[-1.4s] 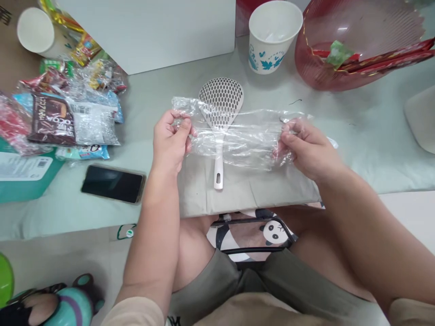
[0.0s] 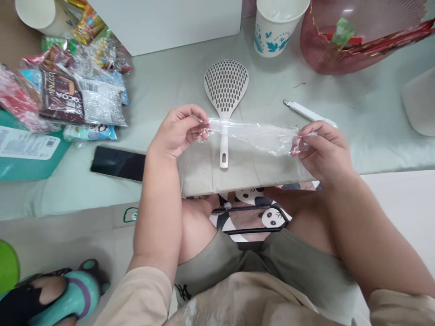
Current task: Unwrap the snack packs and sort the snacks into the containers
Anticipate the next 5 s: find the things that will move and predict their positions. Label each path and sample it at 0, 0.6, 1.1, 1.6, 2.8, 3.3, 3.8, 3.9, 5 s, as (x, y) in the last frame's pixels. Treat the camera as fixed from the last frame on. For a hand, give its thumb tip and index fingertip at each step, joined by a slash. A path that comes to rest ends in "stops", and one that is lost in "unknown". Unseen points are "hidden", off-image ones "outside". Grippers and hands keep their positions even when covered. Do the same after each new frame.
clear plastic wrap: (251, 136) (236, 134) (241, 135) (228, 132) (268, 156) (264, 157) (272, 145) (272, 147) (260, 136)
left hand: (204, 117)/(204, 121) (209, 117)/(197, 111) (203, 107)/(197, 116) (211, 110)/(205, 78) (269, 167)/(285, 173) (269, 155)/(274, 105) (267, 157)/(277, 126) (271, 151)/(277, 131) (260, 140)/(255, 150)
right hand: (298, 133)/(302, 137) (272, 151)/(279, 151) (290, 137)/(282, 145) (258, 168)/(259, 171) (287, 126)/(272, 121) (262, 172)/(262, 181) (273, 144)/(261, 148) (269, 150)/(267, 165) (259, 138)/(255, 133)

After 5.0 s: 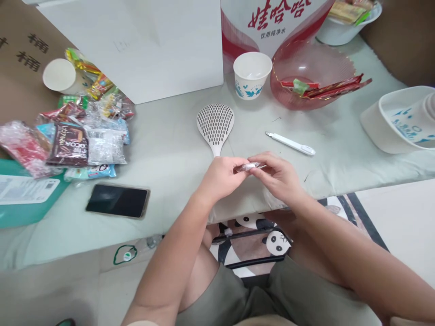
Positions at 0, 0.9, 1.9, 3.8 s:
clear plastic wrap: (249, 167) (250, 63) (245, 79) hidden
left hand: (250, 170)/(247, 179) (242, 144)/(245, 146) (236, 136)/(238, 140) (178, 137)/(172, 134)
right hand: (248, 169)/(245, 164) (255, 48)/(251, 49) (240, 76)/(245, 72) unknown

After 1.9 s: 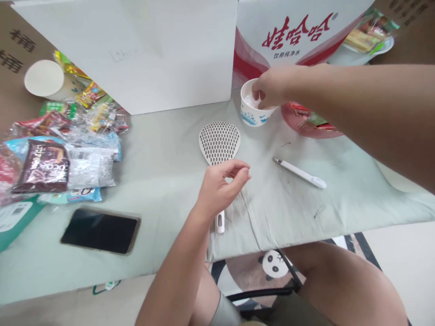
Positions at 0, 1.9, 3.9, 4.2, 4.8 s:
clear plastic wrap: (90, 168) hidden (252, 179) (251, 183) (237, 177)
bundle of small white snack packets: (90, 168) hidden (252, 179) (251, 181) (237, 175)
white utility knife: (300, 173) (300, 173) (273, 207) (270, 208) (256, 218)
left hand: (248, 170)/(249, 173) (181, 171)/(173, 164) (257, 187)/(241, 159) (254, 186)/(249, 170) (235, 172)/(225, 159)

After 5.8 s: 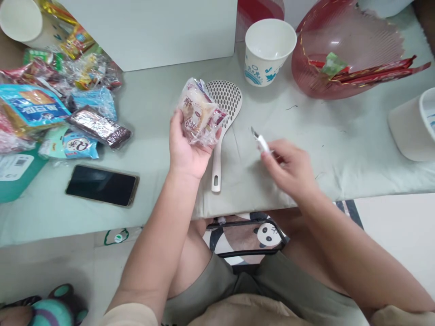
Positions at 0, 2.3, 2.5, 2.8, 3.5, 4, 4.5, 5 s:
clear plastic wrap: (201, 113) (271, 139) (280, 133) (288, 130) (280, 135) (263, 141) (259, 151) (261, 157)
bundle of small white snack packets: (201, 113) (265, 152) (269, 145) (278, 137) (277, 138) (262, 150) (256, 159) (267, 154)
white utility knife: (265, 149) (307, 141) stops
left hand: (179, 104)/(193, 107) (274, 176)/(257, 125) (278, 174)/(262, 144) (259, 144)/(253, 149) (216, 126)/(211, 142) (262, 146)/(249, 156) (255, 140)/(234, 155) (234, 123)/(219, 146)
right hand: (260, 155)/(256, 156) (276, 142)/(253, 133) (273, 139)/(255, 133) (279, 134)/(267, 126) (295, 128)/(280, 130) (270, 144)/(256, 137) (256, 153)/(253, 142) (292, 131)/(264, 129)

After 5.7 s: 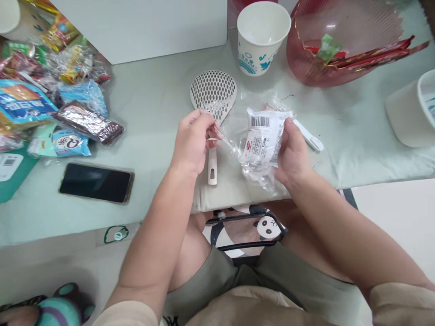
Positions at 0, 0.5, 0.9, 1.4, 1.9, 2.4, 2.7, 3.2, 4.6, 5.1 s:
clear plastic wrap: (258, 143) (262, 126) (227, 115) (200, 96) (169, 85) (169, 99) (188, 117) (231, 131) (244, 149) (260, 179)
bundle of small white snack packets: (264, 139) (284, 131) (258, 150) (240, 148) (244, 140) (255, 133) (270, 128) (324, 83) (336, 45) (336, 45)
left hand: (217, 119)/(211, 125) (208, 96)/(208, 107) (181, 77)/(222, 80) (146, 60)/(195, 52) (101, 81)/(102, 13) (100, 75)/(121, 68) (124, 88)/(133, 92) (192, 85)/(190, 99) (226, 105)/(220, 116) (248, 112)/(239, 121)
right hand: (284, 116)/(264, 119) (302, 116)/(275, 122) (275, 122)/(245, 131) (288, 122)/(244, 126) (252, 141)/(247, 128) (270, 130)/(263, 122) (290, 122)/(278, 118) (336, 89)/(351, 58) (276, 140)/(261, 145) (255, 150)/(249, 147)

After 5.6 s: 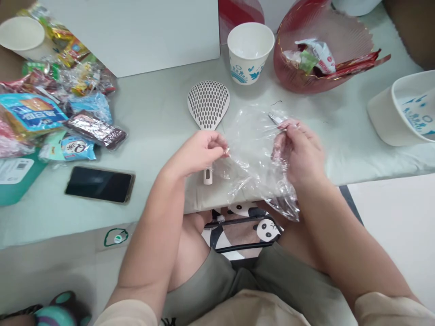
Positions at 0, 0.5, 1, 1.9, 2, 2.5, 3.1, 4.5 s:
clear plastic wrap: (260, 161) (261, 169) (261, 177) (256, 176) (258, 175) (255, 180) (254, 175) (262, 176)
left hand: (223, 155)/(227, 153) (218, 156)/(221, 154) (219, 165)/(224, 166) (207, 156)/(211, 165) (205, 153)/(210, 165) (216, 159)/(220, 164) (209, 152)/(214, 160) (222, 204)/(223, 211)
right hand: (283, 122)/(279, 131) (308, 143)/(300, 154) (303, 144)/(295, 156) (308, 151)/(297, 161) (306, 153)/(294, 160) (330, 159)/(295, 152) (317, 147)/(305, 159) (339, 161)/(338, 138)

